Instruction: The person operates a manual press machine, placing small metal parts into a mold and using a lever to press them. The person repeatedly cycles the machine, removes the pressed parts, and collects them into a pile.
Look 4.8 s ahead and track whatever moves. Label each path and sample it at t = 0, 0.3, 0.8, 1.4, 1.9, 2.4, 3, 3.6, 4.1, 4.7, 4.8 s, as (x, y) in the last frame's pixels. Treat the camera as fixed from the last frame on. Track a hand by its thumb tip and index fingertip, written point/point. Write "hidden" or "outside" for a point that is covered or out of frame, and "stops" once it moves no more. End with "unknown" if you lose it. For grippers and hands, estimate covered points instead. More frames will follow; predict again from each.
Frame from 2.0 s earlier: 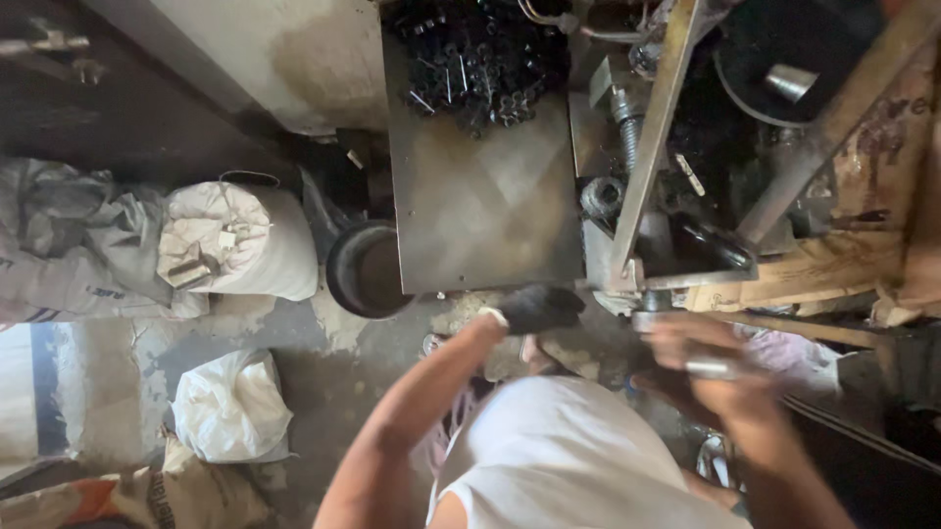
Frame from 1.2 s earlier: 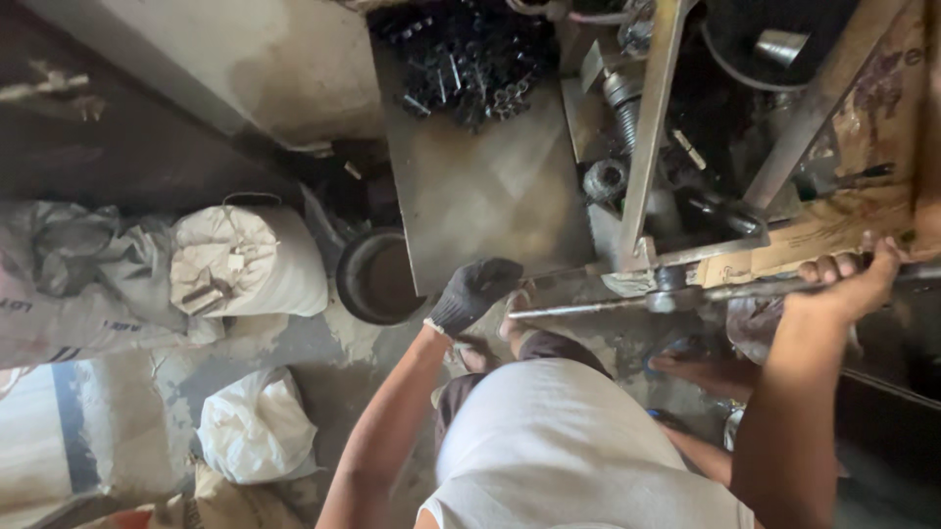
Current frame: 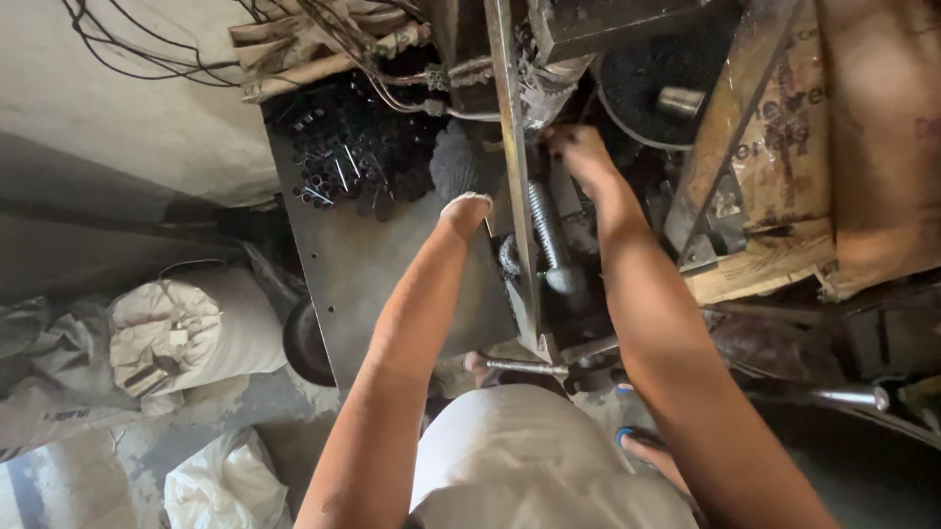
thick metal mold half with pins: hidden (463, 177) (408, 300) (414, 322) (441, 323) (444, 319) (369, 339) (376, 335) stops
metal mold plate with round cavities: hidden (480, 184) (432, 302) (443, 306) (460, 323) (462, 313) (436, 303) stops
black molded ring cluster: hidden hidden hidden hidden hidden hidden (438, 297) (425, 172) hidden hidden hidden
left hand: (504, 145)/(464, 130) (476, 203)/(434, 180) (418, 356)/(378, 321) (438, 346)/(394, 291) (450, 344)/(421, 268) (449, 338)/(439, 272) (393, 379)/(330, 308) (399, 373)/(339, 306) (404, 372)/(348, 309) (399, 366)/(368, 317) (400, 367)/(370, 318)
right hand: (555, 132)/(549, 133) (588, 200)/(588, 183) (573, 302)/(581, 292) (573, 298)/(578, 293) (571, 299)/(576, 295) (576, 298)/(581, 291) (456, 292)/(468, 282) (436, 171)/(442, 170) (465, 289)/(468, 276) (375, 273)/(388, 261) (327, 274)/(323, 268)

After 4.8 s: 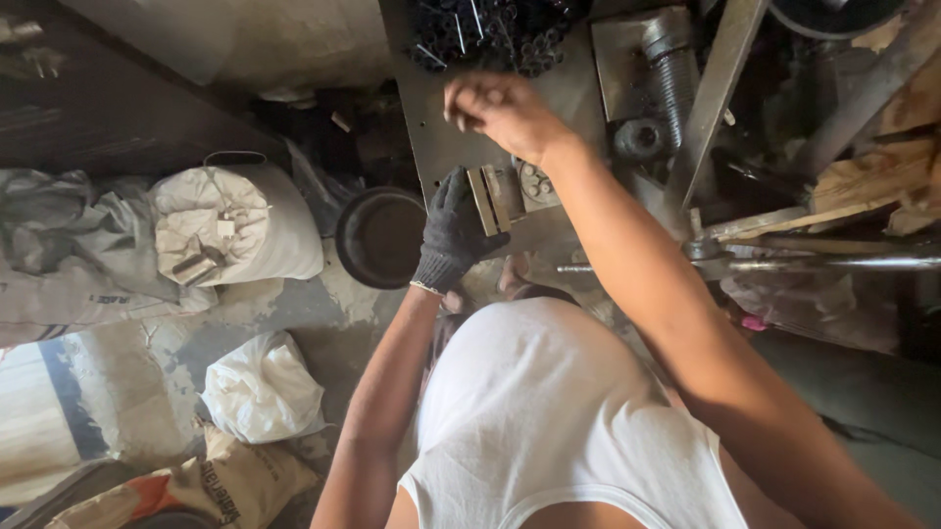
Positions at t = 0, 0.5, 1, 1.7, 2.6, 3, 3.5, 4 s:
long steel screw handle bar: (750, 264) (750, 264) (750, 264) (750, 264) (750, 264) (750, 264) (750, 264) (779, 252)
thick metal mold half with pins: (491, 198) (494, 202) (488, 200) (534, 163) (607, 43) outside (659, 4) (655, 6)
metal mold plate with round cavities: (535, 184) (539, 181) (525, 200) (544, 178) (607, 63) (635, 10) (657, 17) (655, 18)
left hand: (505, 236)/(480, 182) (510, 236)/(467, 172) (495, 238)/(477, 182) (544, 189)/(513, 155) outside (628, 22)/(605, 25) (632, 18)/(616, 13) (517, 186)/(516, 163)
right hand: (468, 108)/(459, 106) (580, 195)/(546, 152) (530, 238)/(511, 167) (727, 197)/(749, 162) (719, 163)/(735, 144) (723, 164)/(732, 153) (732, 154)/(739, 144) (868, 275)/(883, 259)

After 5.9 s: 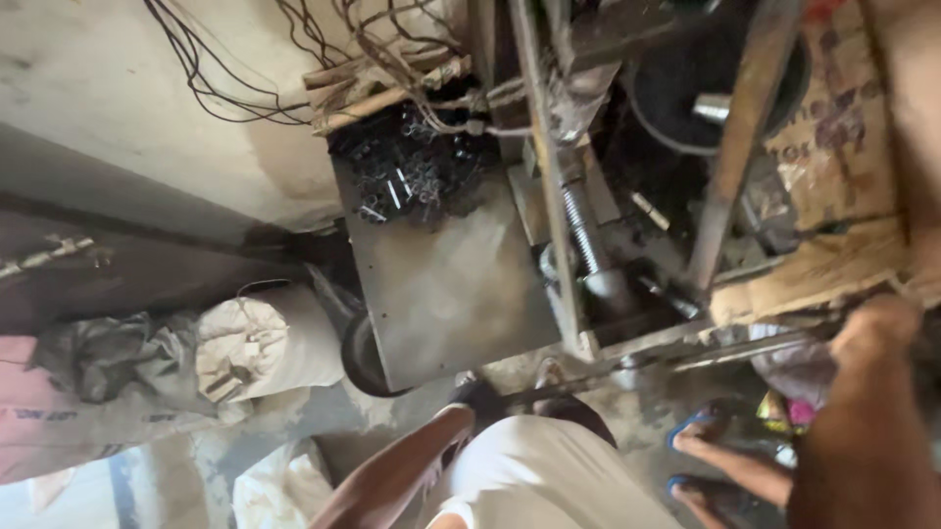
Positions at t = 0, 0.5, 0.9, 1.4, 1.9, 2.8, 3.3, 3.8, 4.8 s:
long steel screw handle bar: (698, 360) (740, 337) (718, 343) (680, 336) (677, 338) (696, 348) (696, 352) (693, 347) (705, 347)
left hand: (502, 416)/(494, 411) (553, 406)/(534, 402) (581, 378)/(577, 378) (579, 386)/(573, 385) (584, 388)/(576, 385) (613, 395)/(605, 394) stops
right hand: outside/(919, 276) (920, 261)/(903, 257) (924, 271)/(925, 266) (802, 197)/(807, 161) (790, 166)/(789, 145) (796, 169)/(795, 145) (796, 166)/(794, 144) (797, 164)/(797, 141) (821, 155)/(806, 142)

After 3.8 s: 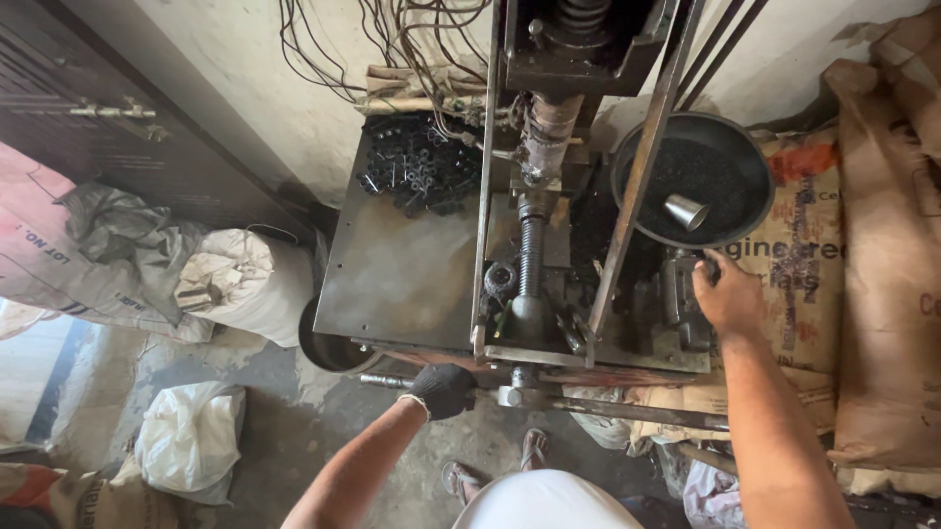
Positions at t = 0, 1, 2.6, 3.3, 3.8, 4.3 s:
long steel screw handle bar: (566, 403) (573, 403) (585, 396) (589, 414) (587, 407) (590, 397)
left hand: (472, 400)/(469, 399) (472, 399)/(469, 401) (417, 378)/(427, 374) (406, 370)/(422, 370) (407, 374)/(420, 373) (409, 371)/(410, 373)
right hand: (699, 265)/(708, 248) (714, 260)/(710, 248) (732, 337)/(747, 316) (580, 176)/(589, 178) (830, 33)/(857, 10) (890, 75)/(920, 58)

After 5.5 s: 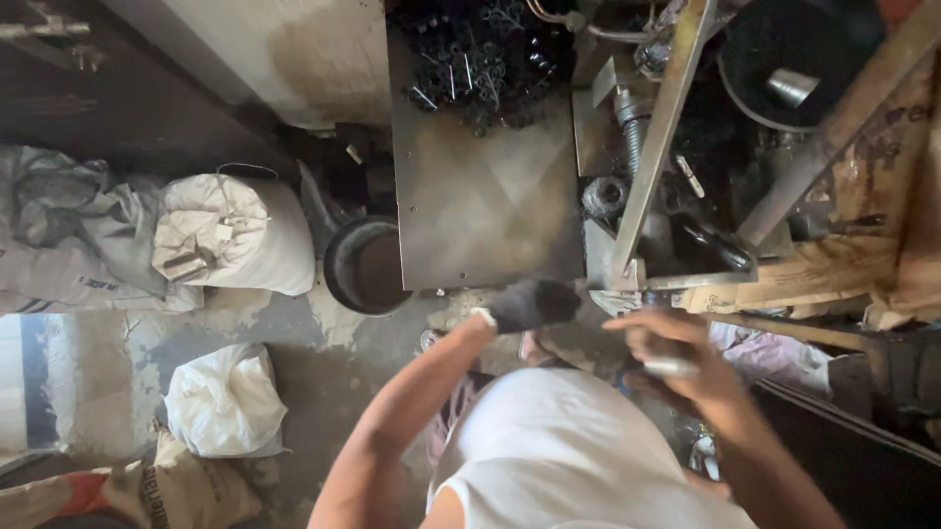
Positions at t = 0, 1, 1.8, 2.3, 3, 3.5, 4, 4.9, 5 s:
long steel screw handle bar: (669, 360) (727, 328) (704, 339) stops
thick metal mold half with pins: hidden hidden hidden (610, 86) (502, 229) (507, 217) (538, 237) (459, 237) (456, 232)
metal mold plate with round cavities: hidden hidden hidden (619, 97) (519, 232) (521, 226) (544, 246) (509, 226) (509, 226)
left hand: (565, 316)/(575, 302) (506, 285)/(510, 275) (630, 76)/(604, 52) (623, 104)/(585, 84) (507, 269)/(484, 217) (519, 212)/(512, 182) (541, 261)/(552, 187) (467, 284)/(428, 201) (467, 284)/(422, 202)
right hand: (630, 369)/(627, 338) outside/(933, 302) (672, 90)/(667, 99) (723, 73)/(721, 66) (671, 244)/(682, 233) (670, 237)/(676, 236) (673, 236)/(681, 234) (533, 220)/(544, 217) (534, 219)/(547, 216)

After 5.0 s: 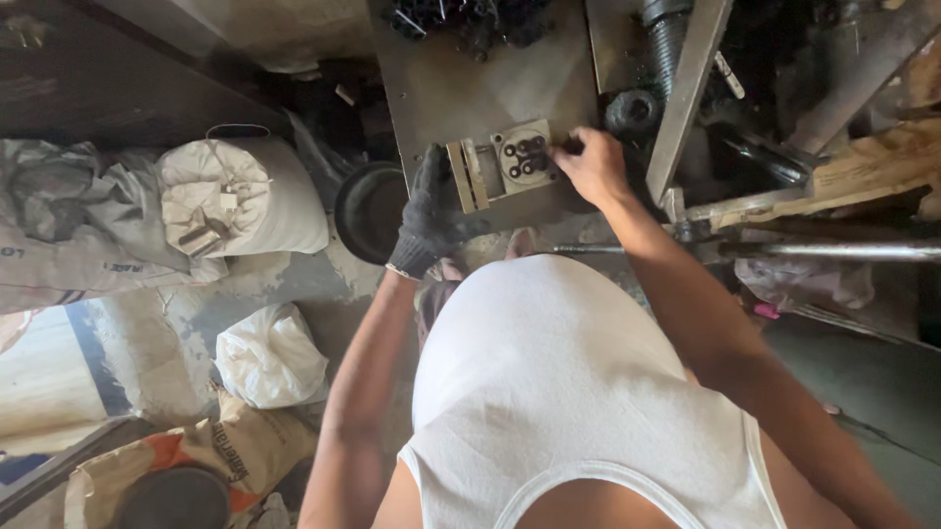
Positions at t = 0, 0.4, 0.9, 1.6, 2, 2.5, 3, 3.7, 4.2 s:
thick metal mold half with pins: (470, 175) (477, 180) (480, 174) (470, 178) (498, 171) (553, 86) outside outside outside
metal mold plate with round cavities: (525, 156) (525, 156) (532, 153) (513, 180) (515, 181) (567, 96) outside outside (629, 5)
black molded ring cluster: (525, 156) (559, 75) hidden hidden hidden hidden hidden hidden hidden
left hand: (489, 228)/(430, 146) (495, 235)/(441, 155) (496, 226)/(450, 152) (484, 222)/(461, 160) (489, 222)/(483, 144) (561, 119)/(536, 83) (605, 28)/outside (609, 8)/(588, 13) (607, 5)/outside
right hand: (552, 150)/(565, 144) (565, 50)/(584, 51) (559, 156)/(564, 116) (522, 222)/(495, 157) (549, 202)/(556, 148) (733, 146)/(756, 115) (720, 149)/(738, 121) (704, 158)/(715, 148) (713, 145)/(723, 134)

